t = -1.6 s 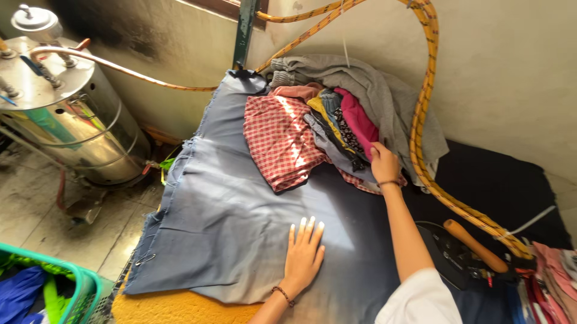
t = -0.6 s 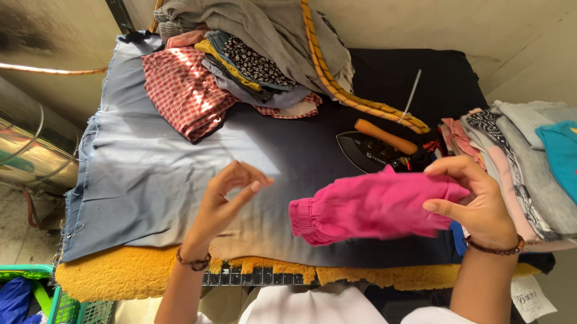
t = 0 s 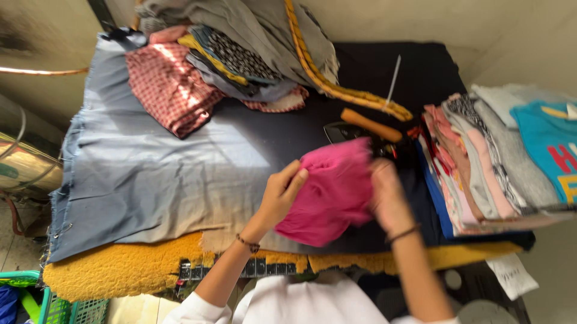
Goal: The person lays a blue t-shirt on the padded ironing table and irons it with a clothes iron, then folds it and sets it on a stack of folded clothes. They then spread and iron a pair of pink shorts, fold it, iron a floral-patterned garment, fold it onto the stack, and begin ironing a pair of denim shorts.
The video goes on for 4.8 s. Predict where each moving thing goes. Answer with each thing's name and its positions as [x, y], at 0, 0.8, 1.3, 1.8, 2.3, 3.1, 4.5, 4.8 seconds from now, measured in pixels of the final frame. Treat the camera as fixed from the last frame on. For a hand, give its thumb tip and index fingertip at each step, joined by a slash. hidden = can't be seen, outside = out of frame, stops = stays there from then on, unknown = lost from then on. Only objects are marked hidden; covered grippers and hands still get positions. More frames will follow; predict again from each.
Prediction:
pink shorts: [329, 192] [312, 186] [306, 193] [300, 189] [313, 212] [267, 217] stops
black clothes iron with wooden handle: [365, 135] [365, 135] [365, 135] [365, 135] [365, 135] [365, 135] [304, 178] [302, 185]
left hand: [308, 174]/[301, 182] [277, 184]/[273, 152] [261, 182]/[273, 157] [252, 179]/[254, 169] [242, 197]/[244, 190] [298, 147]/[292, 146] [235, 199]/[223, 193] [236, 210]/[223, 212]
right hand: [371, 169]/[371, 160] [366, 160]/[367, 159] [359, 167]/[347, 166] [396, 174]/[385, 166] [409, 189]/[404, 187] [315, 210]/[316, 204] [311, 165]/[313, 149] [303, 186]/[303, 171]

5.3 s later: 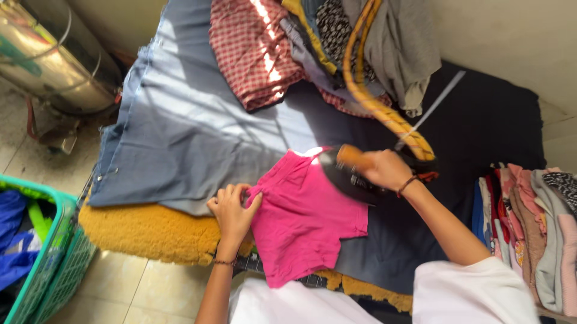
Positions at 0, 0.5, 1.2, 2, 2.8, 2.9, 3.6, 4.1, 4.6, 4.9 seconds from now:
pink shorts: [305, 214] [305, 211] [302, 206] [377, 206] [320, 190] [310, 188] [309, 182] [310, 194] stops
black clothes iron with wooden handle: [359, 176] [386, 158] [433, 166] [433, 166] [433, 166] [433, 166] [433, 166] [424, 164] [393, 211] [359, 240]
left hand: [261, 195]/[250, 191] [256, 194]/[247, 190] [268, 188]/[257, 177] [356, 171]/[357, 155] [361, 134]/[368, 112] [361, 166]/[369, 146] [320, 230]/[328, 220] [326, 249]/[331, 222] [267, 178]/[250, 164] [256, 187]/[246, 185]
right hand: [359, 171]/[358, 164] [375, 150]/[379, 140] [354, 215]/[359, 201] [413, 202]/[416, 186] [381, 198]/[387, 199] [377, 203]/[385, 201] [381, 200]/[385, 190] [414, 164]/[442, 148] [395, 200]/[415, 168] [352, 241]/[354, 233]

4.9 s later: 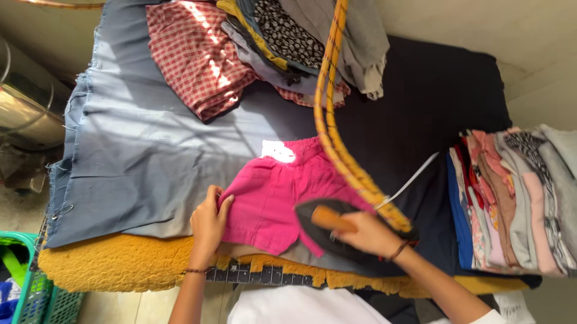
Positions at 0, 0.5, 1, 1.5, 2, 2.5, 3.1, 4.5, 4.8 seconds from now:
pink shorts: [284, 193] [294, 195] [295, 194] [301, 195] [289, 163] [292, 175] [330, 211] [307, 208] [306, 209]
black clothes iron with wooden handle: [341, 230] [358, 163] [400, 150] [404, 150] stops
left hand: [232, 195]/[222, 195] [227, 200]/[217, 197] [276, 152]/[270, 134] [302, 162]/[283, 154] [291, 147]/[288, 149] [240, 166]/[237, 164] [276, 206]/[266, 198] [281, 172]/[274, 171] [287, 163]/[282, 158]
right hand: [336, 232]/[337, 223] [361, 155]/[365, 149] [387, 137]/[396, 125] [297, 253]/[290, 233] [298, 197]/[291, 186] [351, 167]/[356, 158] [391, 202]/[394, 192] [348, 196]/[352, 191] [349, 180]/[353, 187]

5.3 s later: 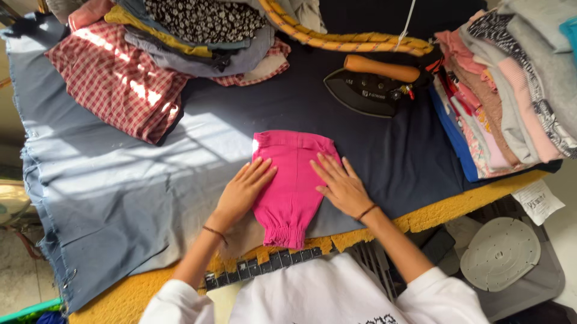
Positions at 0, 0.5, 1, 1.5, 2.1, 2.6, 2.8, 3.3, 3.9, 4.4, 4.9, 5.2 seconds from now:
pink shorts: [291, 184] [292, 183] [292, 128] [305, 173] stops
black clothes iron with wooden handle: [370, 86] [370, 86] [370, 86] [370, 86] [370, 86] [370, 86] [370, 86] [363, 106] [315, 184] [316, 167] [348, 195] [314, 125]
left hand: [255, 182]/[272, 162] [264, 187]/[284, 171] [275, 114]/[268, 135] [279, 172]/[273, 158] [276, 174]/[263, 157] [302, 182]/[293, 153] [285, 185]/[279, 161] [273, 201]/[267, 185] [227, 217]/[227, 206] [221, 225]/[222, 214] [225, 235]/[227, 224] [216, 232]/[218, 222]
right hand: [319, 183]/[316, 162] [315, 198]/[297, 186] [324, 114]/[313, 118] [340, 180]/[339, 157] [304, 128]/[316, 107] [320, 175]/[317, 150] [349, 141]/[346, 124] [351, 94]/[352, 81] [318, 188]/[318, 173] [326, 151]/[324, 146] [363, 196]/[351, 186] [325, 124]/[318, 112]

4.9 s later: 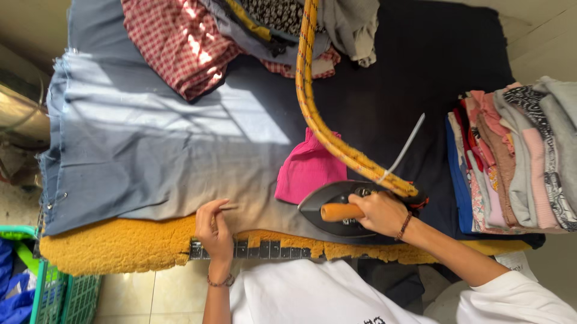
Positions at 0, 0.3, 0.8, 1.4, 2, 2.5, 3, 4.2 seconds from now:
pink shorts: [311, 171] [311, 171] [311, 171] [311, 171] [315, 181] [409, 207] outside outside
black clothes iron with wooden handle: [347, 211] [337, 135] [374, 131] [394, 129] stops
left hand: [219, 211]/[225, 200] [211, 205]/[217, 196] [201, 225]/[207, 217] [290, 180]/[278, 152] [270, 197]/[265, 173] [315, 181]/[309, 150] [552, 98]/[534, 57] [576, 120]/outside
right hand: [359, 217]/[351, 203] [346, 138]/[343, 125] [366, 124]/[380, 120] [322, 190]/[334, 163] [336, 201]/[343, 200] [442, 207]/[437, 199] outside outside

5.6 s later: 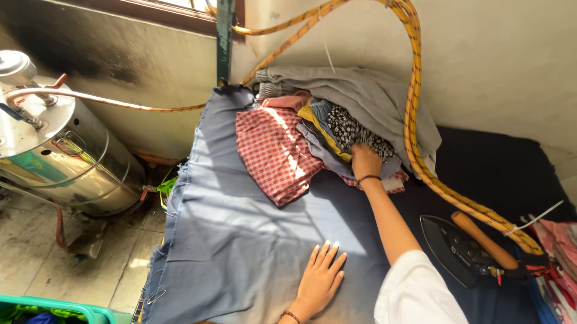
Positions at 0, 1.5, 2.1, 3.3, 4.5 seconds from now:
black and white floral garment: [356, 133] [404, 271] [386, 213] [418, 221] [379, 257]
left hand: [344, 272]/[345, 254] [378, 237]/[398, 196] [314, 172]/[329, 168] [392, 185]/[385, 173] [321, 178]/[320, 172]
right hand: [350, 151]/[351, 148] [417, 234]/[414, 213] [472, 208]/[460, 187] [468, 186]/[468, 176] [437, 226]/[431, 213]

